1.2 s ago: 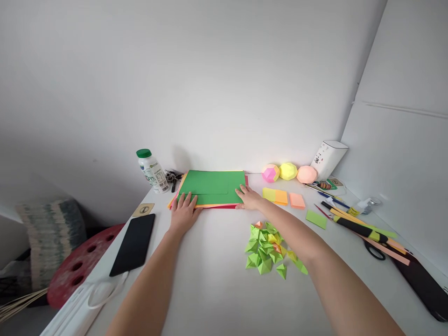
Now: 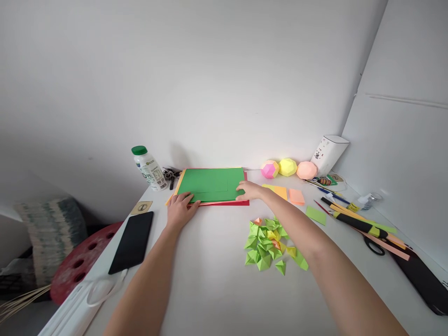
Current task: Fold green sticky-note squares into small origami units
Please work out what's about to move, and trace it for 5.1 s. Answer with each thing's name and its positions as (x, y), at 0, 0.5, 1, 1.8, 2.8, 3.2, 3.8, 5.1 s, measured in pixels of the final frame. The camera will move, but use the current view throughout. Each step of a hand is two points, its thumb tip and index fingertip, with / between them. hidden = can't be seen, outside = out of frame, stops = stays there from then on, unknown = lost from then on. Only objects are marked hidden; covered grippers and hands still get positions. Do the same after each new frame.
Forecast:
stack of colored paper: (211, 188) (211, 187) (211, 187) (208, 190) (208, 190) (208, 190) (202, 192) (206, 184)
large green paper sheet: (212, 188) (212, 187) (213, 186) (269, 249) (259, 181) (217, 180) (219, 182) (217, 176)
left hand: (198, 201)/(195, 196) (191, 198)/(193, 197) (188, 198)/(191, 196) (218, 207)/(229, 204) (200, 203)/(195, 195) (197, 203)/(189, 194) (176, 200)/(178, 190) (202, 191)/(201, 189)
right hand: (237, 202)/(235, 192) (237, 182)/(236, 182) (239, 177)/(237, 178) (337, 198)/(319, 217) (277, 185)/(283, 191) (218, 186)/(220, 192) (228, 198)/(228, 193) (242, 198)/(243, 197)

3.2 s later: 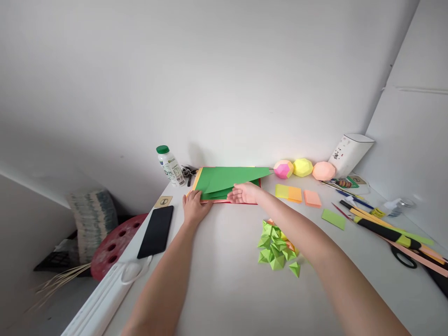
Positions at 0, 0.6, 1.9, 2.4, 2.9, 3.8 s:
stack of colored paper: (223, 191) (218, 190) (222, 182) stops
left hand: (211, 200)/(205, 192) (193, 197)/(195, 188) (216, 190)/(216, 187) stops
right hand: (232, 185)/(234, 191) (241, 197)/(241, 192) (254, 198)/(255, 197) (251, 203)/(249, 196) (251, 196)/(249, 198) (251, 191)/(253, 194)

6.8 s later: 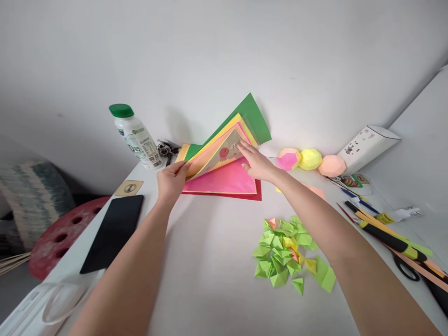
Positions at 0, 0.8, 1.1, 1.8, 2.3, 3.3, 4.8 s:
stack of colored paper: (221, 165) (221, 165) (221, 167) (220, 172) (220, 174) (218, 177) (219, 178)
large green paper sheet: (244, 118) (242, 114) (244, 117) (224, 149) (220, 162) (219, 170) (218, 172)
left hand: (189, 165)/(189, 162) (187, 167)/(188, 163) (186, 166)/(189, 166) (192, 171)/(192, 170) (204, 188)/(202, 176) (205, 185)/(187, 172) (197, 192)/(185, 174)
right hand: (244, 166)/(235, 145) (237, 160)/(231, 141) (241, 161)/(238, 139) (262, 171)/(250, 160) (263, 172)/(252, 161) (239, 200)/(242, 177) (240, 203)/(247, 179)

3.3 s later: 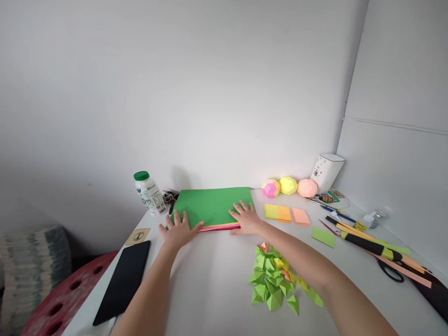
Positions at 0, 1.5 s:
left hand: (202, 222)/(186, 213) (195, 230)/(184, 215)

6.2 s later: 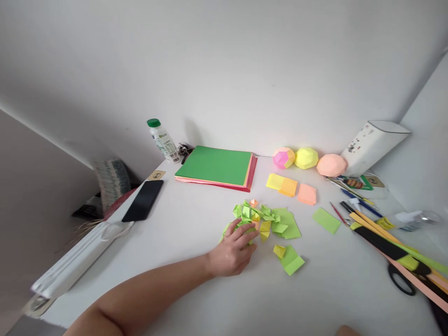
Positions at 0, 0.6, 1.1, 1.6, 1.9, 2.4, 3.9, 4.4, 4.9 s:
creased green sticky note: (291, 260) (291, 260) (287, 247) (270, 266) (270, 262) (269, 270) (269, 271) (267, 257) (264, 261)
left hand: (250, 251)/(256, 250) (262, 281)/(278, 279) (269, 277)/(274, 259) (264, 263)/(265, 240) (264, 264)/(267, 245) (266, 265)/(262, 271) (268, 270)/(266, 277) (266, 262)/(262, 266) (263, 262)/(270, 254)

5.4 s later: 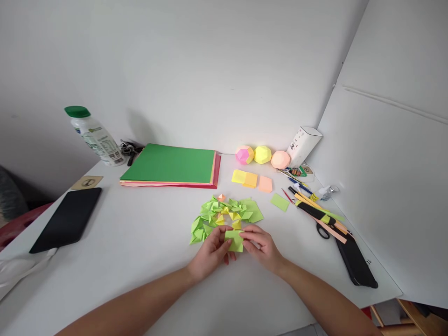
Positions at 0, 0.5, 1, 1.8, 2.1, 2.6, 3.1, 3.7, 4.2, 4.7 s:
creased green sticky note: (234, 241) (236, 249) (240, 250) (237, 236) stops
left hand: (234, 237)/(235, 233) (233, 240)/(238, 236) (236, 244)/(242, 240) (232, 234)/(233, 234) (232, 236)/(234, 234) (237, 252)/(239, 231) (234, 243)/(232, 233) (238, 241)/(238, 246) (237, 238)/(235, 246) (238, 238)/(233, 249)
right hand: (246, 244)/(239, 236) (243, 247)/(238, 232) (247, 236)/(243, 235) (244, 250)/(239, 243) (243, 246)/(241, 247) (246, 239)/(245, 243) (240, 244)/(241, 236) (242, 238)/(241, 243) stops

